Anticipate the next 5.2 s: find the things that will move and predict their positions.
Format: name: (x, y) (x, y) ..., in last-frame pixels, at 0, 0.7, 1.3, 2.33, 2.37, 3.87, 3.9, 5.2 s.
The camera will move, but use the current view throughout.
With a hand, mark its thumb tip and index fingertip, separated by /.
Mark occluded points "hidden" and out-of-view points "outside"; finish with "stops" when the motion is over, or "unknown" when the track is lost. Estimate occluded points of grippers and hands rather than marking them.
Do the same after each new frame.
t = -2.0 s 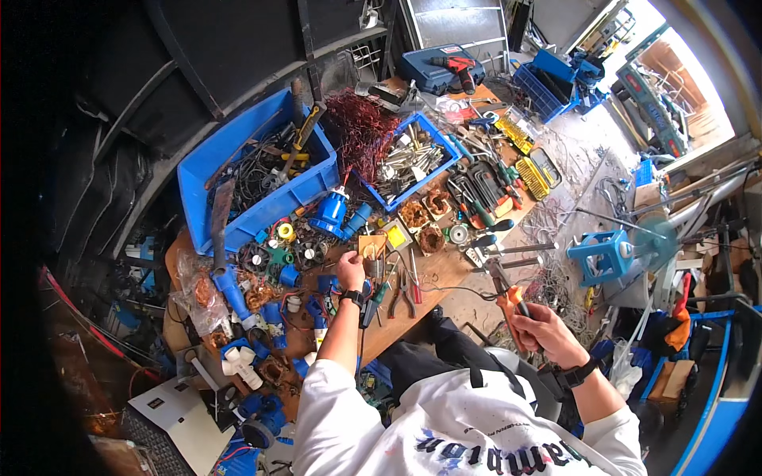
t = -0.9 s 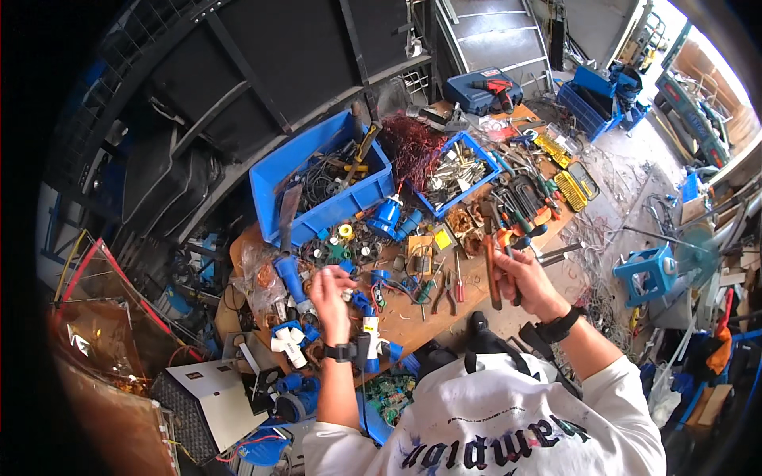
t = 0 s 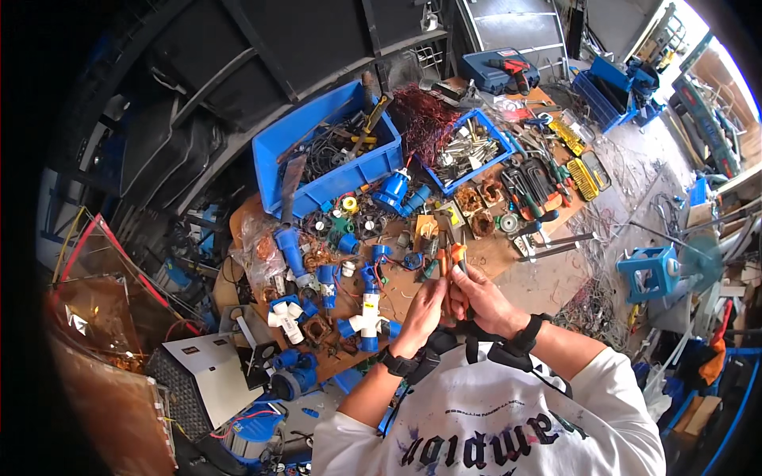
orange-handled cable cutters: (451, 262) (451, 265) (447, 266) (428, 255) (428, 255) (416, 248) (419, 247) (529, 251)
left hand: (442, 277)/(453, 287) (454, 284)/(446, 284) (450, 282)/(446, 276) (428, 275)/(435, 268) (428, 275)/(436, 269) (389, 286)/(401, 307) (391, 286)/(404, 307) (432, 263)/(410, 251)
right hand: (455, 268)/(453, 281) (452, 276)/(446, 284) (449, 278)/(448, 289) (433, 267)/(434, 281) (432, 268)/(433, 281) (441, 287)/(449, 290) (438, 289)/(447, 293) (538, 287)/(513, 255)

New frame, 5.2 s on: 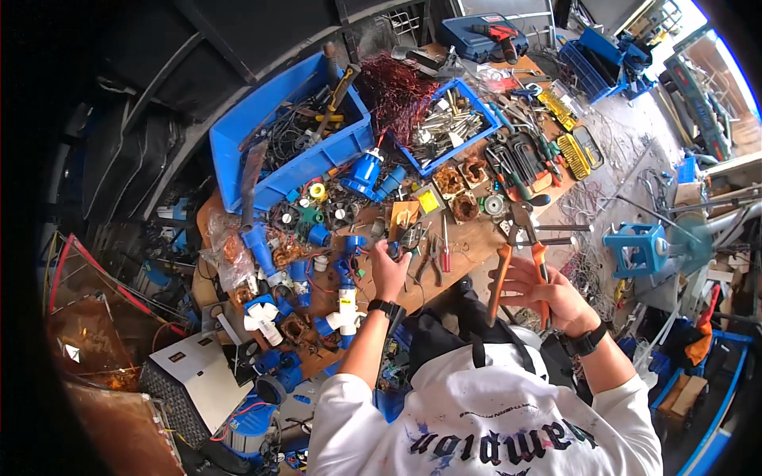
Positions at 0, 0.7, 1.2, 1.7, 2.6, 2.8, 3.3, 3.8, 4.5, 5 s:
orange-handled cable cutters: (520, 256) (550, 260) (547, 259) (525, 266) (453, 295) (441, 304) (424, 321) (419, 318) (426, 312) (440, 311)
yellow circuit board with ferrite rings and wires: (406, 225) (417, 209) (414, 212) (365, 216) (236, 366) (227, 392) (247, 433) (279, 399) (285, 401) (308, 428)
left hand: (410, 254)/(385, 241) (395, 224)/(382, 222) (399, 221)/(391, 230) (331, 215)/(344, 210) (237, 289)/(266, 259) (236, 295)/(267, 263) (258, 285)/(299, 264) (262, 271)/(308, 242) (275, 265)/(308, 236) (294, 267)/(333, 245)
right hand: (530, 300)/(502, 259) (556, 298)/(535, 264) (552, 299)/(533, 266) (533, 307)/(509, 273) (470, 337)/(441, 299) (461, 345)/(429, 304) (448, 357)/(413, 322) (437, 353)/(411, 323) (451, 346)/(425, 329) (461, 350)/(437, 328)

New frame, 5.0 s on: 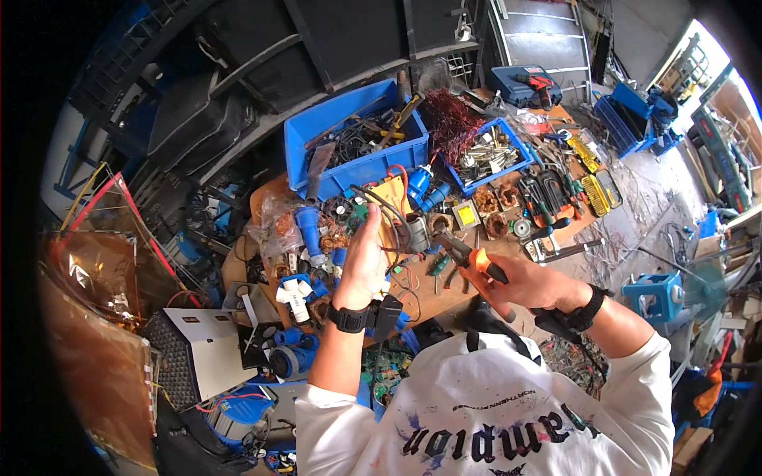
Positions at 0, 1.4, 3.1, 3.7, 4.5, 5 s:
yellow circuit board with ferrite rings and wires: (401, 221) (421, 225) (419, 224) (413, 221) (413, 220) (407, 224)
left hand: (371, 203)/(401, 200) (402, 201)/(416, 207) (394, 201)/(420, 206) (391, 200)/(418, 211) (401, 206)/(410, 200) (383, 207)/(416, 208)
right hand: (489, 298)/(471, 281) (498, 271)/(489, 250) (481, 283)/(484, 276) (482, 280)/(489, 268) (473, 286)/(487, 296) (479, 298)/(482, 298)

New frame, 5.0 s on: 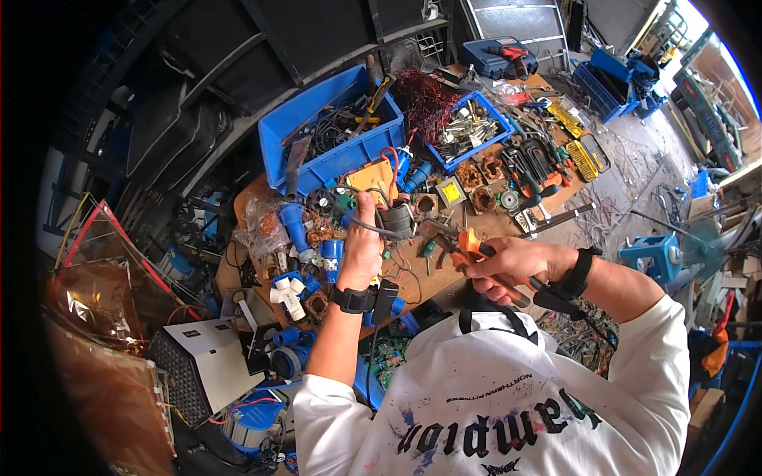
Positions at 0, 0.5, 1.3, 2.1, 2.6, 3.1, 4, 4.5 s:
orange-handled cable cutters: (467, 249) (469, 248) (463, 242) (463, 243) (465, 243) (471, 246) (476, 247) (506, 247)
yellow circuit board with ferrite rings and wires: (386, 207) (390, 208) (385, 203) (384, 204) (384, 208) (387, 213) (375, 215) (346, 246)
left hand: (358, 193)/(394, 190) (359, 190)/(401, 192) (362, 190)/(384, 189) (361, 193)/(380, 190) (352, 197)/(386, 195) (356, 197)/(399, 201) (336, 200)/(390, 196) (319, 232)/(356, 223)
right hand: (469, 275)/(472, 275) (475, 277)/(479, 276) (477, 274)/(478, 270) (471, 275)/(481, 270) (480, 272)/(483, 262) (489, 266)/(494, 253) (486, 281)/(489, 279) (506, 263)/(505, 268)

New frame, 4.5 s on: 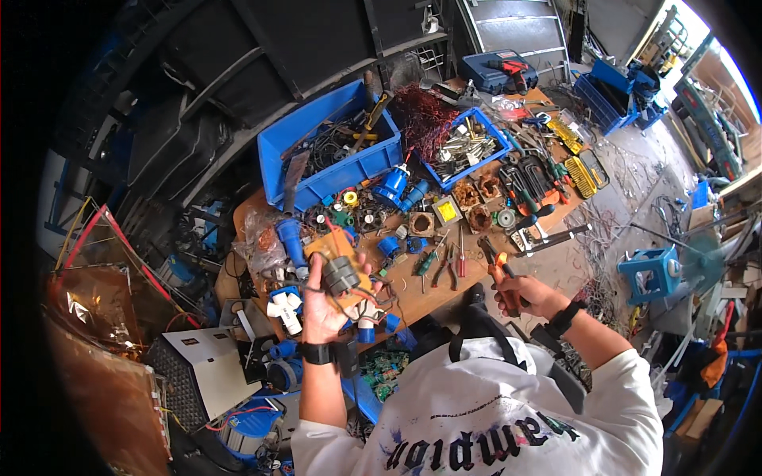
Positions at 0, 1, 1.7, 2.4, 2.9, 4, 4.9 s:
orange-handled cable cutters: (499, 269) (477, 265) (463, 251) stops
yellow circuit board with ferrite rings and wires: (338, 270) (323, 306) (337, 272) (387, 219) (389, 211) (391, 228) (391, 228)
left hand: (312, 255)/(348, 247) (294, 303)/(324, 286) (308, 262)/(341, 250) (364, 205)/(398, 198) (364, 201)/(396, 192) (389, 244)/(375, 221) (389, 250)/(375, 221)
right hand: (499, 286)/(498, 290) (463, 267)/(465, 276) (437, 258)/(429, 257) (422, 237)/(405, 250) (422, 231)/(409, 243) (419, 253)/(406, 215) (418, 260)/(406, 218)

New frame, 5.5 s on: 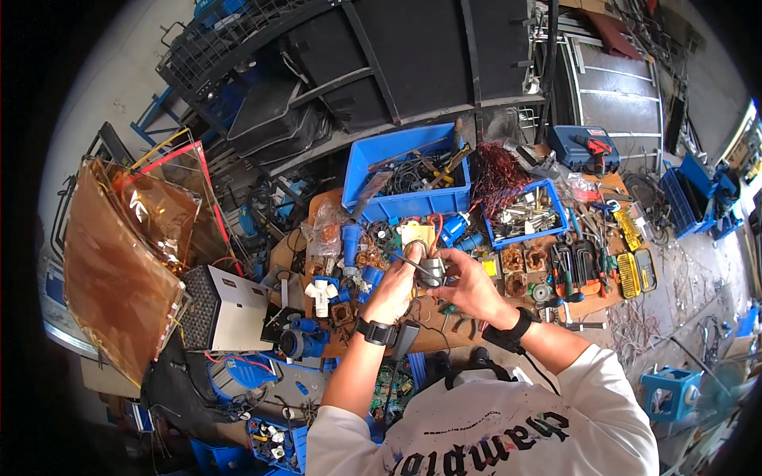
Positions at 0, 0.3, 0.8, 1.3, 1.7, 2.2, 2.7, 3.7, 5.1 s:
yellow circuit board with ferrite rings and wires: (425, 259) (430, 257) (438, 248) (444, 241) (462, 235) (453, 243) (443, 248) (421, 247) (402, 239)
left hand: (413, 244)/(431, 253) (415, 240)/(435, 252) (433, 243)/(438, 238) (419, 243)/(425, 245) (380, 230)/(390, 238) (370, 258)/(372, 264) (403, 279)/(403, 266) (407, 243)/(428, 235) (383, 227)/(410, 226)
right hand: (432, 293)/(437, 256) (436, 291)/(441, 258) (442, 281)/(449, 250) (447, 276)/(456, 245) (460, 266)/(471, 238) (454, 272)/(464, 244) (437, 272)/(444, 243) (427, 274)/(432, 249) (402, 273)/(418, 239)

